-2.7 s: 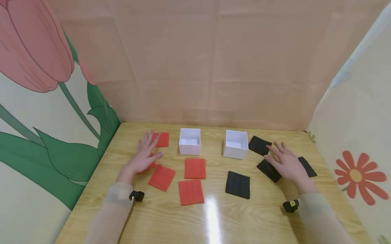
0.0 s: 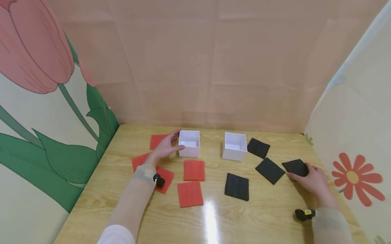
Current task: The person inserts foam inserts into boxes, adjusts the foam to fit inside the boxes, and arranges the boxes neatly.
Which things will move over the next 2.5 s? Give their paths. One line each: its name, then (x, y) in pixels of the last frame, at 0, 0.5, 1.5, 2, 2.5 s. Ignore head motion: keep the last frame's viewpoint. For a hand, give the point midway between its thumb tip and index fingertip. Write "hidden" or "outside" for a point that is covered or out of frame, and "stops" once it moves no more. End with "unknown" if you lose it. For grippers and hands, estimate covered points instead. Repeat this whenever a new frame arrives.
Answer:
black foam square: (296, 169) (296, 169) (297, 162) (283, 147) (259, 143)
right hand: (307, 167) (307, 167) (307, 161) (291, 147) (267, 143)

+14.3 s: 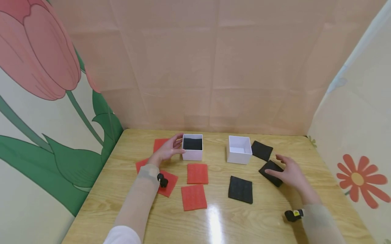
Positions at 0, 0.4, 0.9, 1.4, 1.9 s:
right hand: (278, 163) (280, 173) (278, 173) stops

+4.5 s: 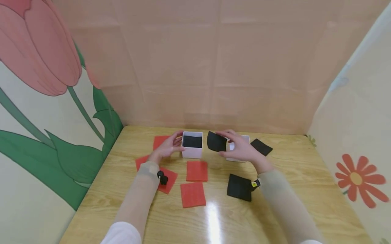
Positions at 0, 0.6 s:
black foam square: (217, 142) (195, 139)
right hand: (225, 143) (202, 139)

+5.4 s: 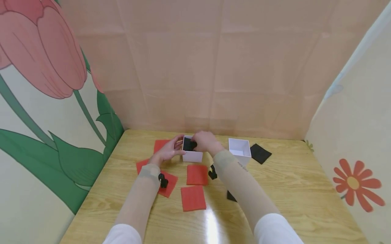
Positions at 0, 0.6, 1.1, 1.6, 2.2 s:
right hand: (199, 146) (195, 148) (198, 146) (201, 146) (216, 135)

